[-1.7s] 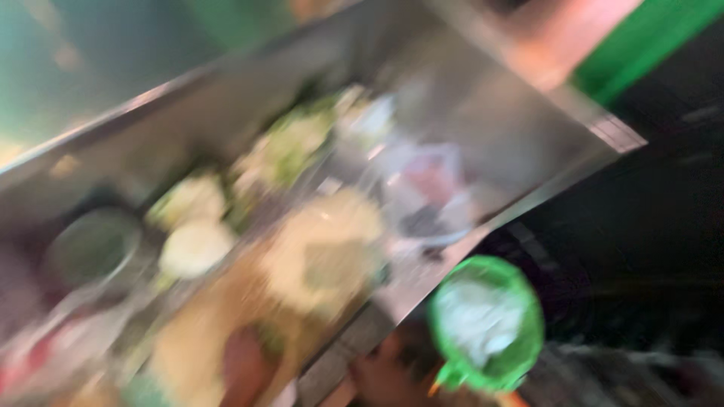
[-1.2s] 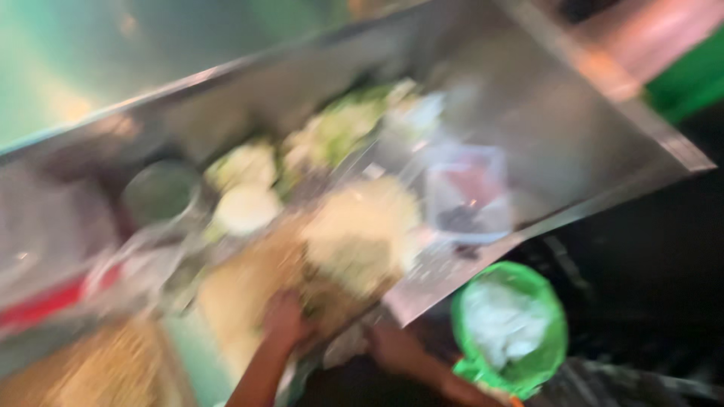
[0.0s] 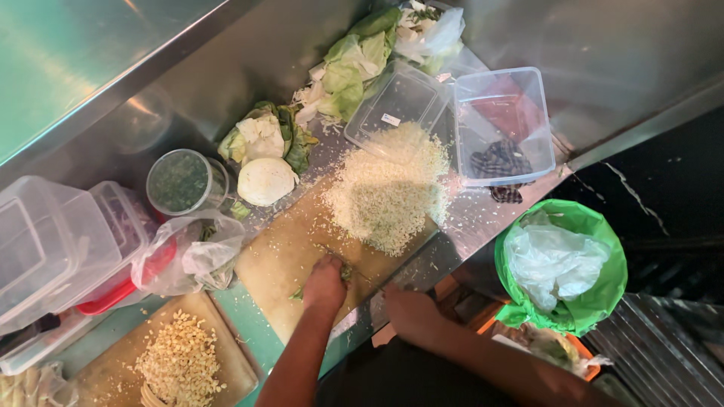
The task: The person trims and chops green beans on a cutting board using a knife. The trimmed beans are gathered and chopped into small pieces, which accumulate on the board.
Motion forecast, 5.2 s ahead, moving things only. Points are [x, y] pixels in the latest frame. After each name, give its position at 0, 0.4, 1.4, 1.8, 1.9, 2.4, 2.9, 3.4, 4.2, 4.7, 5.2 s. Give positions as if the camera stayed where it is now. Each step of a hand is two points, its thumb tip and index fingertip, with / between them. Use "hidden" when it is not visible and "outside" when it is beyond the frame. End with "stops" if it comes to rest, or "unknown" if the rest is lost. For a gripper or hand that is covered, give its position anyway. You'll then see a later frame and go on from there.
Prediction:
kitchen knife: [360, 274] [363, 275] [381, 258] [415, 234] [406, 246] [367, 278] hidden hidden [354, 265] [350, 257] [354, 265]
bunch of green beans: [340, 274] [347, 273] [352, 271] [343, 267] [344, 269] [352, 278] [349, 279] [344, 268] [354, 267] [357, 272] [356, 273]
left hand: [347, 285]/[341, 267] [350, 284]/[346, 265] [363, 284]/[346, 271] [352, 286]/[343, 282] [352, 288]/[343, 281] [352, 283]/[350, 270] [349, 285]/[345, 271] [347, 280]/[344, 272] [361, 280]/[351, 275] [360, 286]/[347, 273] [360, 288]/[346, 278]
right hand: [390, 301]/[392, 296] [388, 301]/[390, 295] [406, 292]/[415, 287] [442, 279]/[454, 275] [436, 290]/[448, 285] [386, 303]/[395, 292] [382, 308]/[390, 301] [374, 306]/[383, 300] [377, 306]/[388, 301] [379, 304]/[383, 301] [382, 317]/[387, 312]

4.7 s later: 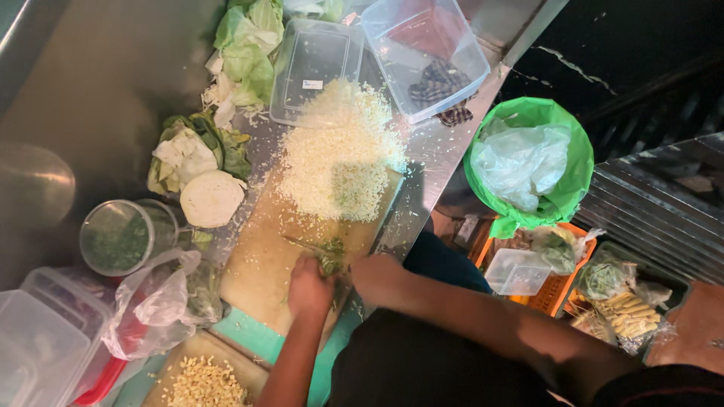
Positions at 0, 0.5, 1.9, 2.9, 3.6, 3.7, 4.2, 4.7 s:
right hand: [362, 283]/[365, 278] [371, 293]/[374, 285] [360, 280]/[369, 267] [369, 286]/[372, 276] [367, 275]/[375, 261] [364, 275]/[372, 262] [364, 287]/[367, 280] [361, 294]/[366, 287]

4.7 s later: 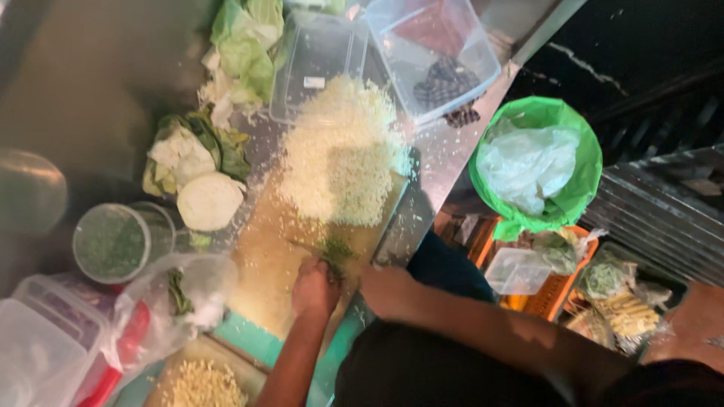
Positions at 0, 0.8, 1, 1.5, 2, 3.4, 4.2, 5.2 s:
kitchen knife: [328, 256] [321, 251] [332, 246] [289, 245] [285, 251] [317, 259] stops
left hand: [339, 285]/[328, 277] [338, 281]/[327, 279] [339, 277]/[317, 265] [329, 278]/[320, 271] [326, 280]/[324, 280] [332, 281]/[319, 272] [330, 279]/[318, 272] [333, 289]/[326, 286]
right hand: [368, 300]/[373, 293] [366, 289]/[375, 272] [372, 271]/[381, 259] [333, 283]/[338, 263] [324, 278]/[319, 257] [375, 295]/[375, 289] [366, 293]/[369, 282] [370, 289]/[368, 282]

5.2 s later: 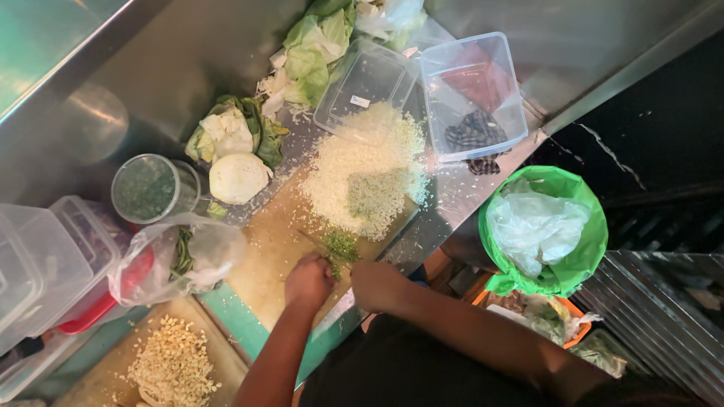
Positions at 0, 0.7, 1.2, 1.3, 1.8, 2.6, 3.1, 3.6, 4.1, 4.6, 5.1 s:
kitchen knife: [326, 249] [325, 247] [329, 255] [324, 245] [331, 248] [332, 261] [328, 257] [320, 249] [330, 263] stops
right hand: [367, 294]/[367, 287] [368, 301]/[370, 296] [367, 305]/[370, 300] [365, 303]/[368, 297] [363, 288]/[371, 281] [361, 294]/[366, 288] [357, 298]/[365, 289] [355, 301]/[363, 296] [358, 298]/[369, 289] [367, 288]/[381, 278] [366, 300]/[376, 291]

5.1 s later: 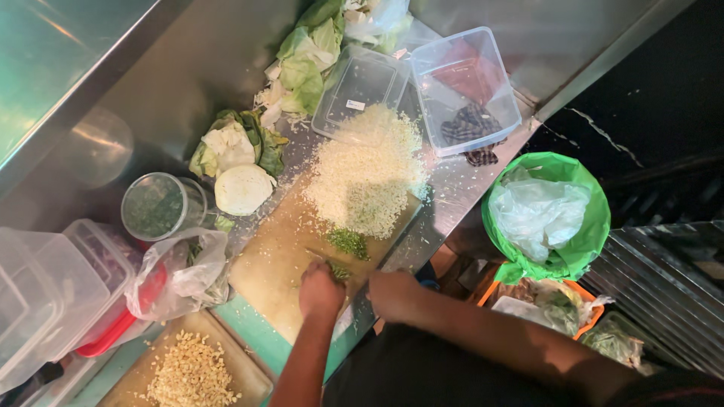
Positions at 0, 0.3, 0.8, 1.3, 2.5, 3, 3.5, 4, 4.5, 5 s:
kitchen knife: [339, 262] [334, 265] [336, 265] [342, 258] [336, 267] [341, 268] [339, 265] [344, 266] [347, 248] [352, 259]
left hand: [345, 284]/[331, 274] [344, 286]/[333, 277] [346, 282]/[334, 273] [348, 285]/[335, 279] [346, 290]/[339, 283] [349, 290]/[340, 282] [345, 290]/[339, 284] [349, 289]/[340, 282] [349, 288]/[339, 282] [355, 290]/[317, 256]
right hand: [373, 300]/[382, 291] [368, 300]/[377, 299] [368, 298]/[376, 290] [375, 286]/[386, 277] [371, 300]/[377, 296] [372, 302]/[380, 296] [373, 303]/[383, 295] [375, 303]/[381, 296] [374, 281]/[386, 270] [387, 290]/[396, 282]

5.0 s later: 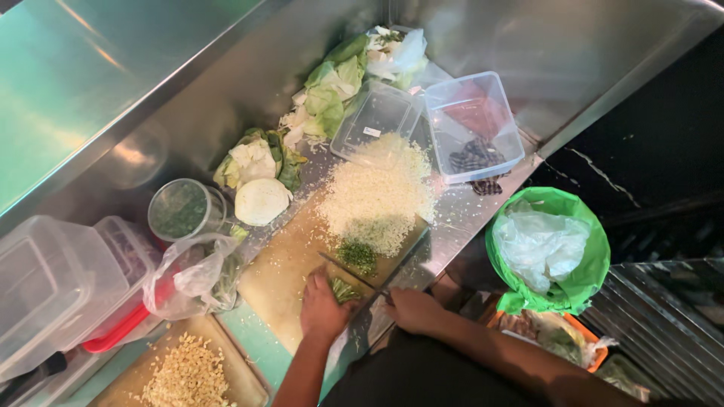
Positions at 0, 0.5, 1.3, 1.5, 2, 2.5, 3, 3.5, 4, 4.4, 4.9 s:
kitchen knife: [354, 275] [364, 279] [315, 261] [305, 261] [305, 260] [345, 274] [336, 280] [342, 280] [330, 269] [338, 279] [334, 273]
left hand: [356, 303]/[323, 267] [357, 310]/[316, 273] [346, 298]/[320, 275] [340, 302]/[319, 275] [335, 299]/[335, 288] [346, 300]/[337, 293] [339, 294]/[339, 292] stops
right hand: [386, 308]/[396, 300] [392, 313]/[405, 307] [349, 302]/[354, 289] [340, 293]/[347, 284] [345, 290]/[350, 283] [376, 311]/[385, 304] [372, 312]/[381, 306] [374, 312]/[381, 302] [366, 316]/[378, 313] stops

